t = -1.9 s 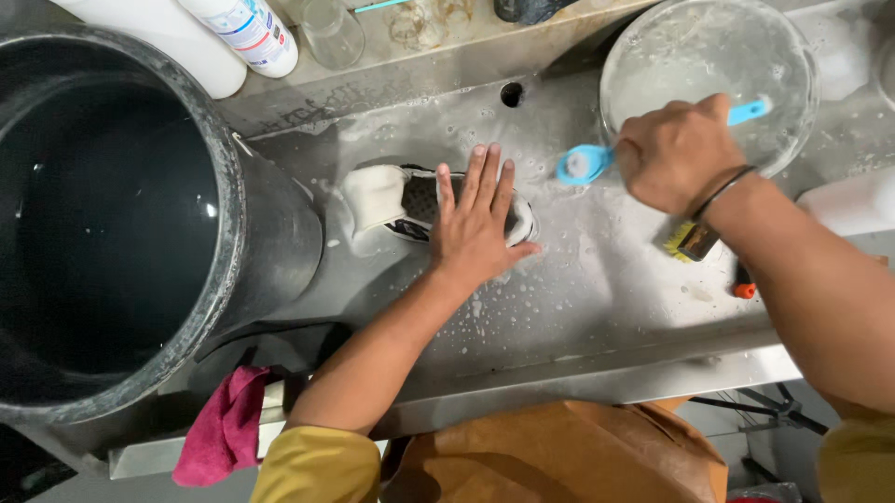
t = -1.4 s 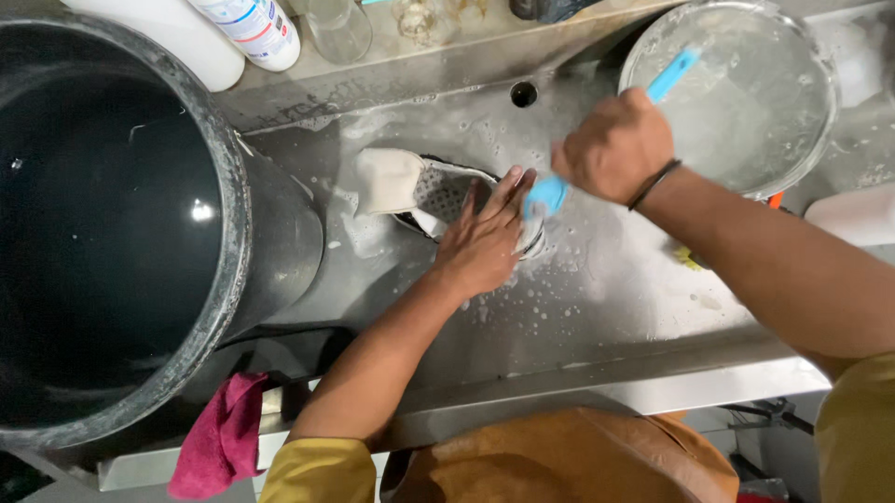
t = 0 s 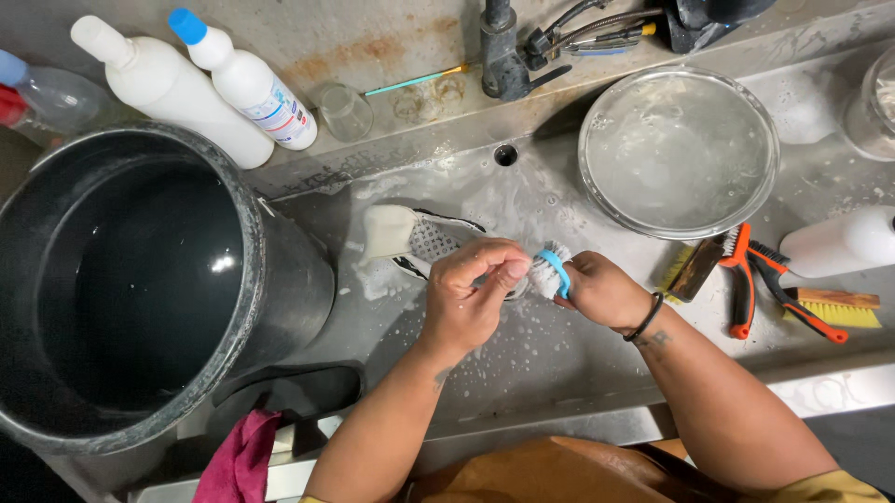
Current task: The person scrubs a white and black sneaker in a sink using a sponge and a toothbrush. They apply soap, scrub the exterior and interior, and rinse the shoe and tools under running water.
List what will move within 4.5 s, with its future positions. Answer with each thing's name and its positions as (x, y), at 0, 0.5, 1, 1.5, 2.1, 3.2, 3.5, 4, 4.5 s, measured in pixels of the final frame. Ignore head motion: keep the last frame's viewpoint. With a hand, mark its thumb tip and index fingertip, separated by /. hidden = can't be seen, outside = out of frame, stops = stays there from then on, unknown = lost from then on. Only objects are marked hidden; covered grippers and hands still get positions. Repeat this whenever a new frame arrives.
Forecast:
blue scrub brush with white bristles: (559, 275) (564, 263) (622, 235) (650, 224) (672, 221) (659, 225) (660, 222) (657, 223) (659, 203)
left hand: (523, 267)/(528, 267) (527, 251)/(534, 259) (477, 243)/(483, 246) (513, 172)/(507, 171) (525, 170)/(510, 171) (485, 177)/(503, 159) (485, 183)/(496, 168) (490, 183)/(501, 159) (482, 180)/(482, 173)
right hand: (547, 275)/(571, 313) (558, 270)/(575, 309) (606, 224)/(613, 276) (631, 216)/(632, 260) (657, 192)/(659, 266) (643, 197)/(647, 264) (642, 197)/(648, 265) (638, 201)/(644, 264) (672, 184)/(646, 240)

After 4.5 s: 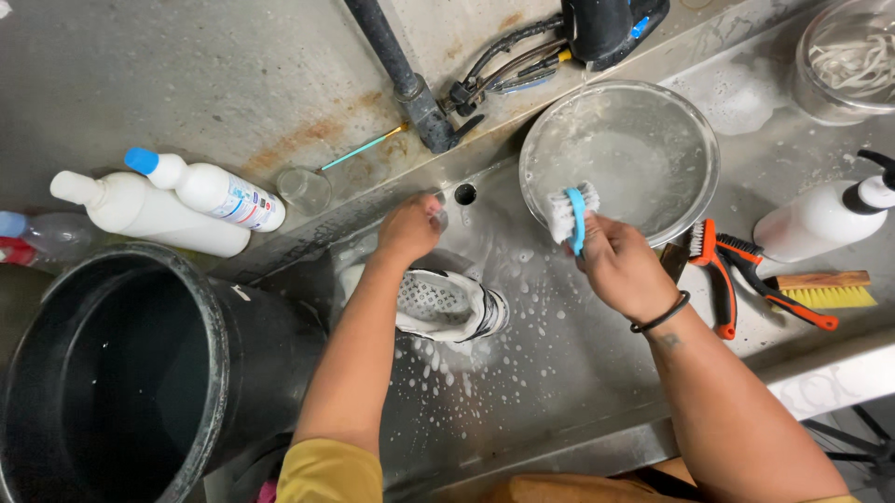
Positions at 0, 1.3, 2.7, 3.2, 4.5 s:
white and black sneaker: (434, 300) (415, 297) (415, 294) (412, 297) (441, 273)
blue scrub brush with white bristles: (579, 232) (543, 249) (534, 295) (532, 307) (510, 350)
left hand: (437, 227)/(438, 220) (472, 349)/(463, 341) (472, 339)/(469, 323) (472, 340)/(462, 341) (400, 272)/(363, 260)
right hand: (585, 212)/(576, 269) (540, 271)/(498, 274) (531, 313)/(489, 307) (530, 327)/(484, 320) (536, 363)/(490, 346)

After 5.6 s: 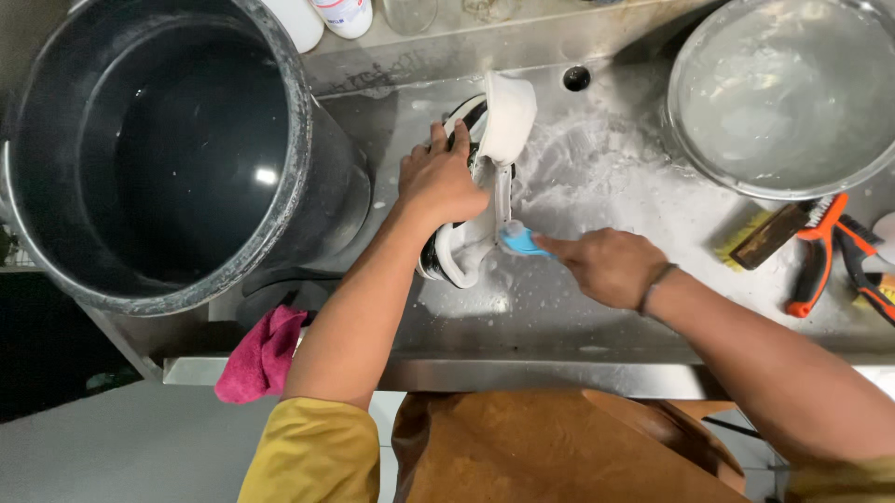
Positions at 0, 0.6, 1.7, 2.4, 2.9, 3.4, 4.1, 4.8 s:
white and black sneaker: (478, 189) (496, 196) (495, 187) (509, 196) (498, 187) (501, 182) (508, 184) (513, 184)
blue scrub brush with white bristles: (566, 251) (556, 264) (560, 257) (810, 120) (579, 253) (544, 240) (548, 227) (564, 195)
left hand: (478, 197)/(458, 130) (488, 207)/(495, 144) (482, 188)/(495, 209) (502, 207)/(536, 164) (467, 194)/(515, 157) (470, 191)/(515, 153) (479, 190)/(519, 152) (479, 186)/(523, 151)
right hand: (574, 263)/(540, 244) (535, 279)/(509, 276) (542, 272)/(543, 278) (816, 180)/(791, 102) (592, 274)/(558, 241) (543, 256)/(541, 257) (526, 240)/(540, 241) (554, 195)/(570, 202)

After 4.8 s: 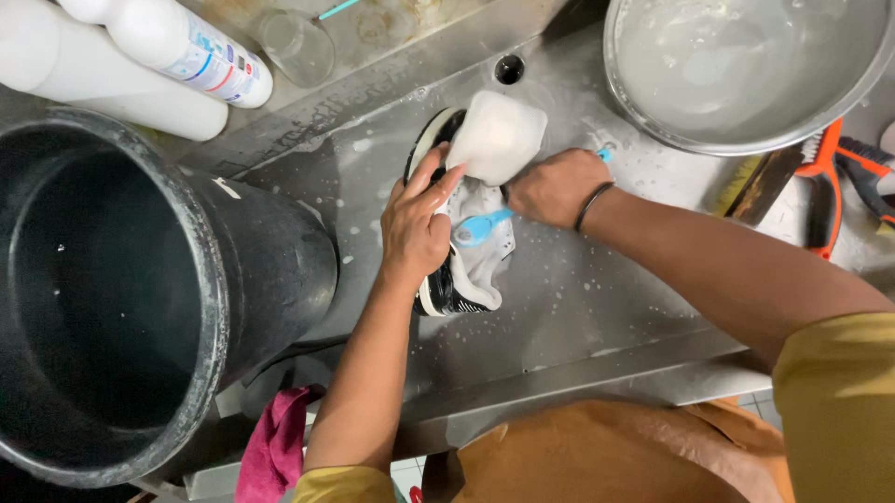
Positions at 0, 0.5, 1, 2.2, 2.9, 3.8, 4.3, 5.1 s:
white and black sneaker: (466, 214) (473, 212) (487, 214) (512, 215) (511, 214) (503, 211) (502, 210) (478, 216)
blue scrub brush with white bristles: (529, 198) (543, 193) (556, 223) (571, 228) (580, 217) (580, 229) (624, 207) (701, 149)
left hand: (431, 225)/(465, 176) (433, 230)/(471, 178) (452, 230)/(477, 175) (489, 228)/(517, 176) (482, 230)/(505, 176) (482, 220)/(496, 168) (477, 220)/(486, 168) (448, 224)/(473, 176)
right hand: (519, 202)/(538, 203) (531, 202)/(547, 204) (543, 238)/(564, 235) (555, 243)/(570, 239) (567, 225)/(580, 228) (570, 238)/(591, 242) (621, 216)/(634, 214) (749, 202)/(694, 150)

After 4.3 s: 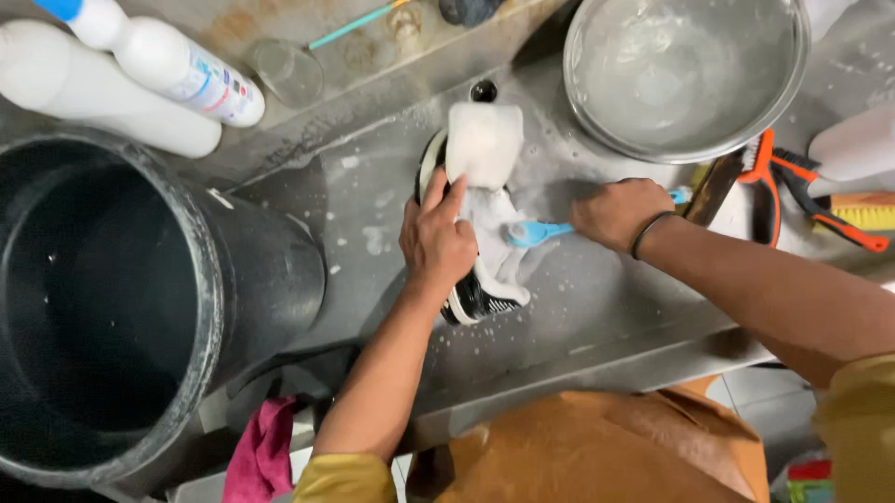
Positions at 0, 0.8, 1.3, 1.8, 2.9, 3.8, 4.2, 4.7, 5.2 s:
white and black sneaker: (475, 224) (453, 228) (468, 227) (459, 220) (459, 215) stops
blue scrub brush with white bristles: (587, 219) (643, 162) (499, 249) (473, 204) (470, 197) (494, 253) (486, 234) (502, 212) (538, 243)
left hand: (452, 233)/(459, 186) (425, 237)/(447, 193) (454, 240)/(471, 189) (438, 230)/(449, 181) (438, 230)/(453, 179) (437, 227)/(456, 179) (438, 228)/(457, 179) (446, 226)/(463, 175) (446, 225)/(464, 175)
right hand: (585, 227)/(597, 226) (686, 205)/(637, 163) (511, 283)/(502, 267) (483, 217)/(476, 206) (477, 223)/(473, 220) (507, 273)/(497, 273) (508, 258)/(499, 261) (512, 240)/(502, 239) (553, 257)/(544, 261)

